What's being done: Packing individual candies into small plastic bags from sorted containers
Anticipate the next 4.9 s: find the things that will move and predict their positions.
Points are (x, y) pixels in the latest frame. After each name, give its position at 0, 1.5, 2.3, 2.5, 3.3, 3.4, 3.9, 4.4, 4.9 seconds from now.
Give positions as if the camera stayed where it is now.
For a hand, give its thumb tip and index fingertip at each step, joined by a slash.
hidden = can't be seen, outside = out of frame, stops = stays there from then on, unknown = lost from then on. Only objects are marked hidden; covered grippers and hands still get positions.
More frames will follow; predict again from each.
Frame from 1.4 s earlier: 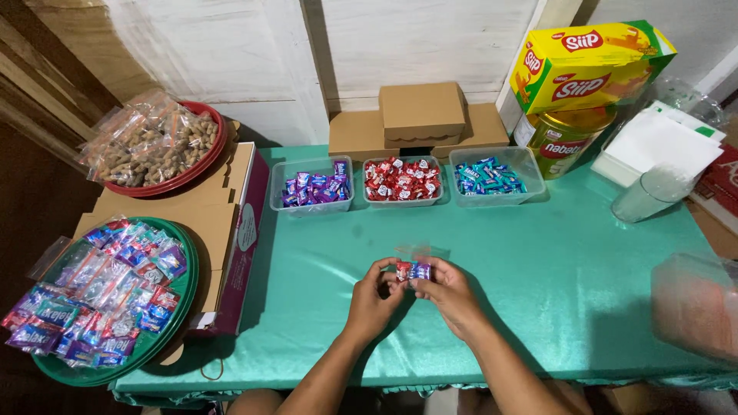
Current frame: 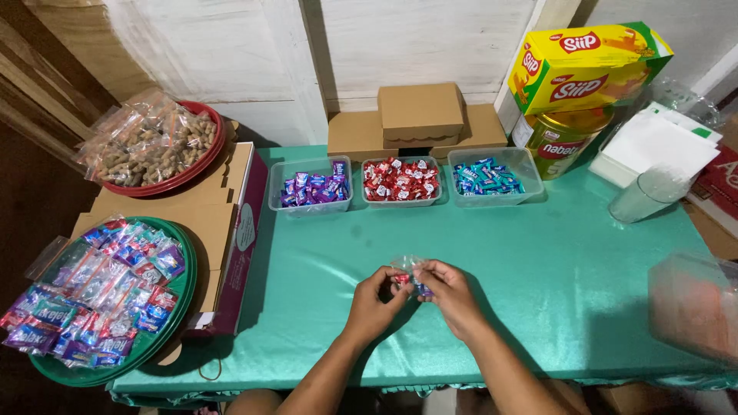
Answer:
small clear zip bag filled with three candies: (411, 279) (417, 267) (402, 285) (403, 284) (407, 295) (407, 296) (404, 302) (406, 301) (409, 299)
left hand: (409, 291)/(405, 279) (396, 280)/(405, 260) (389, 271)/(405, 266) (393, 274)/(403, 267) (403, 283)/(393, 264) (405, 282)/(390, 256) (402, 282)/(392, 257) (405, 282)/(391, 254) (399, 282)/(383, 251)
right hand: (419, 276)/(412, 270) (412, 281)/(406, 274) (396, 299)/(391, 299) (396, 300)/(396, 303) (419, 272)/(413, 275) (418, 273)/(413, 276) (413, 277)/(408, 280) (414, 277)/(411, 281) (424, 275)/(422, 281)

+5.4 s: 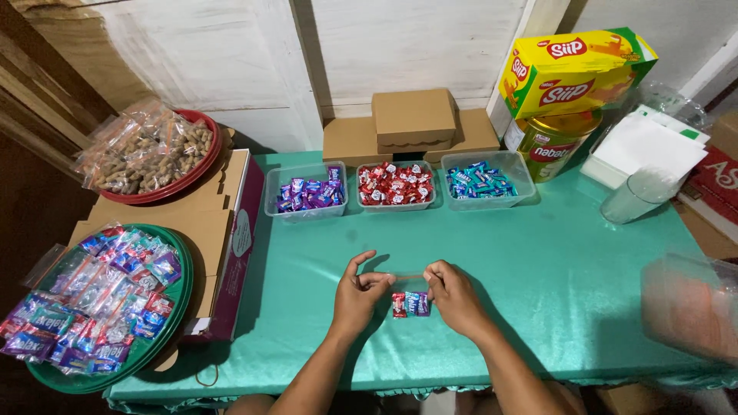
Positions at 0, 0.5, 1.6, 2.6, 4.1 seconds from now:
left hand: (393, 283)/(374, 254) (389, 280)/(377, 258) (394, 293)/(406, 280) (396, 286)/(400, 286) (408, 296)/(392, 274)
right hand: (430, 275)/(426, 282) (427, 273)/(423, 280) (404, 289)/(400, 274) (408, 288)/(403, 283) (429, 274)/(426, 273)

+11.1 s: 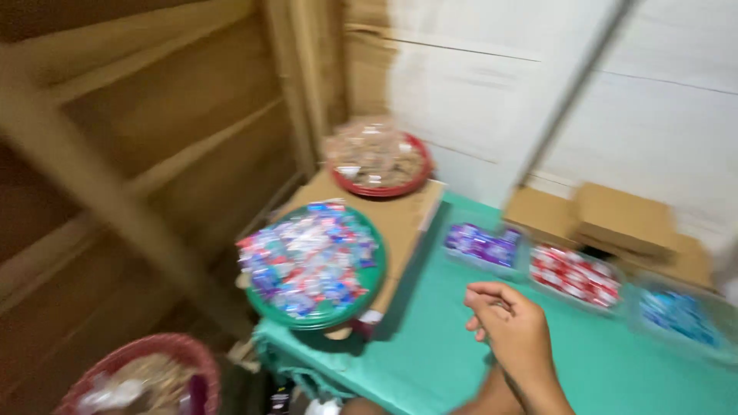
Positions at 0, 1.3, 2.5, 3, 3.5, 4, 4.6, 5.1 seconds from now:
small empty clear zip bag: hidden hidden hidden hidden outside (694, 387) (549, 399) (553, 407)
right hand: (473, 303)/(470, 293) (567, 374)/(567, 367) outside outside outside (683, 377)/(677, 368) (561, 375)/(550, 371) (555, 378)/(546, 368)

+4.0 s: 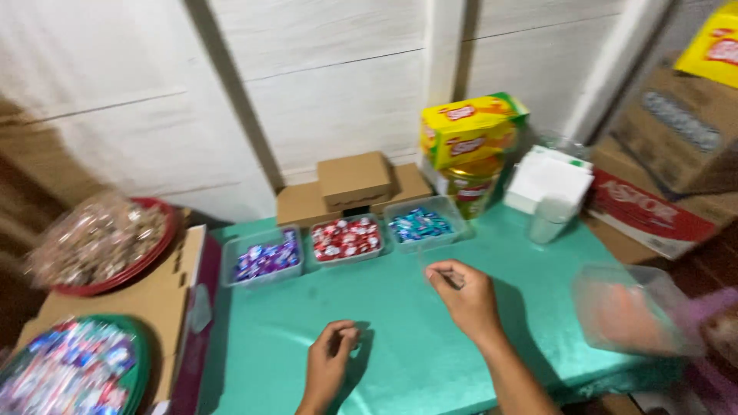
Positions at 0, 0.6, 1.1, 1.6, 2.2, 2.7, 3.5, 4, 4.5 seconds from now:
small empty clear zip bag: (439, 280) (378, 349) (385, 353) (391, 351) (378, 340) (371, 338) (366, 333) (360, 325) (351, 323)
left hand: (352, 335)/(355, 327) (362, 335)/(364, 325) (357, 352)/(377, 339) (373, 357)/(379, 345) (358, 330)/(364, 328) (350, 323)/(358, 330) (346, 324)/(355, 326) (353, 332)/(356, 332) (362, 337)/(355, 342)
right hand: (430, 278)/(427, 273) (381, 324)/(375, 325) (382, 327)/(377, 323) (382, 330)/(376, 324) (375, 330)/(369, 323) (380, 318)/(372, 324) (376, 320)/(379, 314) (366, 332)/(367, 321) (359, 351)/(352, 329)

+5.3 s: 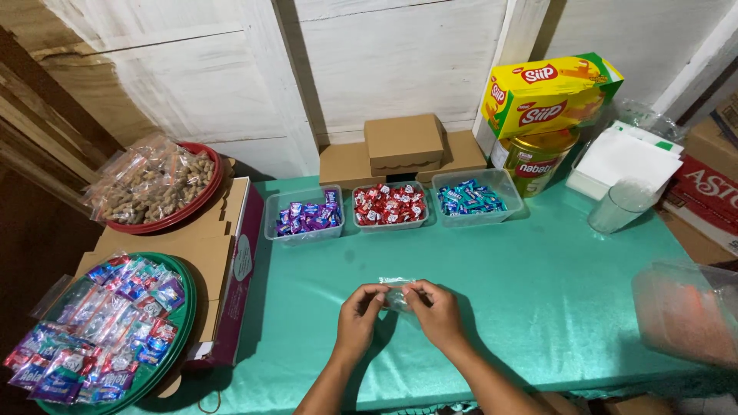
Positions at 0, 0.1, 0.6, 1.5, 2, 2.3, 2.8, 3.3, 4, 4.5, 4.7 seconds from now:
small empty clear zip bag: (397, 294) (397, 295) (400, 299) (403, 311) (398, 318) (394, 317) (395, 302) (395, 293) stops
left hand: (382, 297)/(389, 292) (381, 296)/(383, 285) (381, 294)/(385, 287) (387, 300)/(392, 294) (389, 301)/(395, 301) (389, 300)/(393, 303) (389, 301)/(388, 302) (396, 317)/(396, 311) (394, 307)/(391, 302) (383, 303)/(379, 302) (384, 306)/(380, 306)
right hand: (407, 294)/(404, 292) (407, 292)/(405, 290) (411, 289)/(404, 289) (412, 288)/(404, 289) (405, 299)/(396, 299) (403, 301)/(396, 299) (400, 303)/(401, 307) (403, 302)/(399, 299) (401, 306)/(399, 299) (412, 295)/(412, 288) (410, 300)/(411, 294)

